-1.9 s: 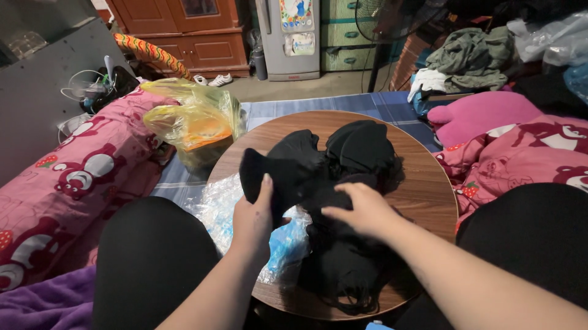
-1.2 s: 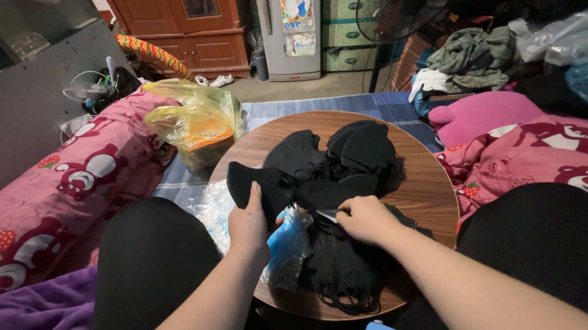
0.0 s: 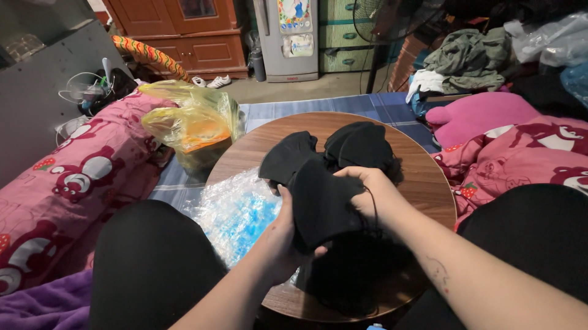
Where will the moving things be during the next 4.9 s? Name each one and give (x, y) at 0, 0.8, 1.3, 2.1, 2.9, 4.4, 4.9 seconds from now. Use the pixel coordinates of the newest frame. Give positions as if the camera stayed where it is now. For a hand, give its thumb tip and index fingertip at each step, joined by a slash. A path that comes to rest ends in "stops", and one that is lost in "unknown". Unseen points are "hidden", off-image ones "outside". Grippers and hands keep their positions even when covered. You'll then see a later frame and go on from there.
stack of black face masks: (322, 204) (318, 206) (315, 211) (270, 191) (272, 193) (320, 214) (319, 208)
left hand: (282, 184)/(324, 203) (311, 196)/(323, 208) (316, 199)/(320, 215) (265, 180)/(271, 201) (264, 184)/(268, 206) (285, 184)/(332, 199) (320, 205)/(323, 217)
right hand: (334, 189)/(330, 185) (343, 181)/(333, 177) (327, 199)/(319, 182) (326, 214)/(331, 195) (337, 213)/(336, 210) (320, 190)/(325, 191) (328, 179)/(326, 170)

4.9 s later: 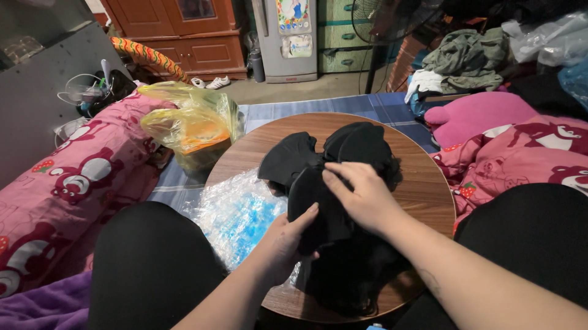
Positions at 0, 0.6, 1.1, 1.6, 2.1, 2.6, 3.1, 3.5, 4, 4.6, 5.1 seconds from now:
stack of black face masks: (318, 207) (311, 202) (298, 193) (322, 201) (335, 192) (335, 192) (335, 193) (333, 201) (328, 212) (342, 191) (341, 197)
clear plastic bag: hidden hidden hidden hidden hidden (261, 238) (268, 242) (265, 225) (290, 173) (294, 166) (298, 176)
left hand: (319, 205)/(322, 217) (311, 198)/(315, 214) (300, 181)/(301, 211) (323, 205)/(317, 225) (280, 250)/(254, 248) (251, 250)/(259, 250) (254, 237)/(254, 229) (244, 214)/(255, 201) (286, 204)/(300, 203) (244, 173)/(238, 167) (275, 175)/(279, 179)
right hand: (327, 179)/(325, 170) (325, 214)/(326, 196) (335, 201)/(339, 182) (319, 190)/(317, 190) (338, 169)/(333, 170) (340, 170)/(342, 181) (341, 176)/(339, 174) (329, 190)/(330, 184) (324, 203)/(319, 193) (344, 171)/(346, 166) (341, 187)/(339, 178)

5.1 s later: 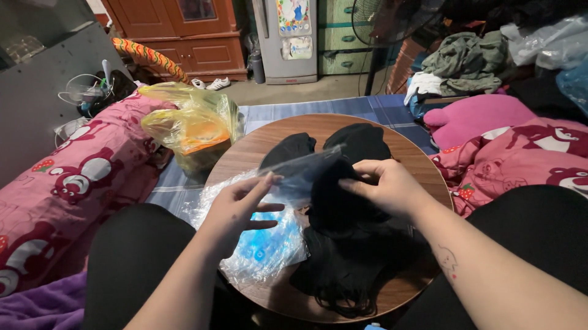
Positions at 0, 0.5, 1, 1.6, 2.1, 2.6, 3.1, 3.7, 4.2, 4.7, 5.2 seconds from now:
stack of black face masks: (342, 197) (334, 198) (332, 226) (341, 221) (343, 212) (345, 211) (341, 213) (329, 195) (346, 203) (339, 217) (311, 176)
clear plastic bag: (299, 176) (282, 155) (307, 175) (309, 177) (308, 175) (310, 174) (318, 181) (326, 190) (353, 193) (346, 213) (315, 172)
left hand: (276, 174)/(280, 178) (258, 170)/(263, 161) (297, 198)/(299, 180) (312, 206)/(315, 183) (320, 211)/(327, 192) (327, 212)/(333, 193) (325, 209)/(334, 194) (354, 228)/(365, 213) (319, 195)/(319, 179) (308, 199)/(309, 215) (278, 178)/(291, 183)
right hand: (342, 187)/(340, 178) (328, 194)/(328, 180) (325, 213)/(323, 211) (331, 191)/(332, 196) (339, 178)/(335, 183) (342, 174)/(339, 182) (331, 185)/(329, 185) (333, 197)/(331, 193) (336, 182)/(338, 180) (325, 207)/(324, 192) (359, 168)/(357, 168)

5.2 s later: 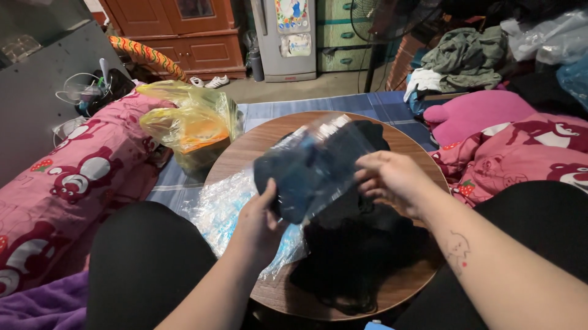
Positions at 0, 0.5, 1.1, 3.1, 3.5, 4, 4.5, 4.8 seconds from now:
stack of black face masks: (311, 174) (329, 176) (327, 189) hidden hidden hidden hidden hidden
clear plastic bag: (314, 170) (329, 171) (326, 185) hidden hidden hidden hidden hidden
left hand: (277, 177)/(290, 182) (304, 193)/(314, 194) (317, 200)/(317, 210) (305, 203)/(318, 213) (306, 202)/(318, 212) (307, 203)/(318, 212) (306, 204)/(317, 213) (304, 207)/(314, 215)
right hand: (358, 165)/(356, 166) (351, 157)/(342, 160) (345, 165)/(346, 172) unknown

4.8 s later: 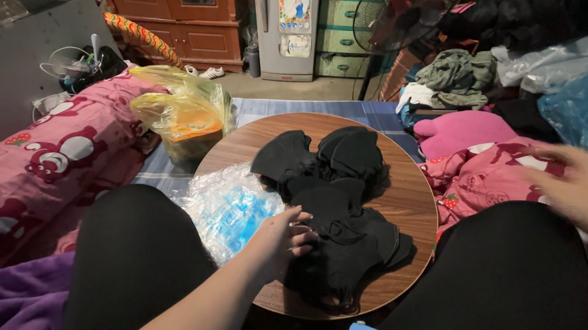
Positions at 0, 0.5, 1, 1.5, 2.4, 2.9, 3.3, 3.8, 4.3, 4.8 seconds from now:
stack of black face masks: (322, 202) (318, 205) (318, 200) (316, 204) (304, 208) (294, 202) (296, 204) (288, 205) stops
left hand: (301, 207)/(309, 216) (293, 218)/(302, 218) (266, 204)/(287, 212) (276, 184)/(314, 206) (288, 194)/(302, 204) (265, 192)/(284, 200) (268, 193)/(284, 200) (269, 194)/(283, 201) (267, 195)/(284, 205) (273, 186)/(299, 199)
right hand: (473, 162)/(483, 149) (316, 223)/(336, 199) (328, 211)/(327, 208) (331, 195)/(333, 198) (319, 199)/(320, 203) (337, 203)/(332, 187) (335, 195)/(338, 198) (319, 203)/(316, 199) (330, 194)/(327, 186) (307, 221)/(298, 214)

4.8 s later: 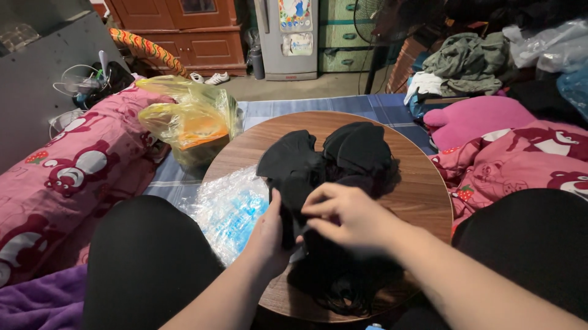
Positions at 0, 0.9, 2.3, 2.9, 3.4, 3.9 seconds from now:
stack of black face masks: (292, 206) (321, 196) (296, 200) (296, 202) stops
black face mask: (355, 182) hidden hidden (346, 194) (345, 189) (352, 178)
left hand: (276, 188)/(303, 200) (285, 184)/(319, 197) (275, 192)/(286, 198) (286, 196)/(301, 207) (290, 198)/(304, 211) (290, 199)/(305, 211)
right hand: (311, 222)/(302, 214) (347, 163)/(346, 162) (331, 204)/(343, 209) (353, 189)/(357, 188) (351, 193)/(355, 188) (358, 182)/(366, 186)

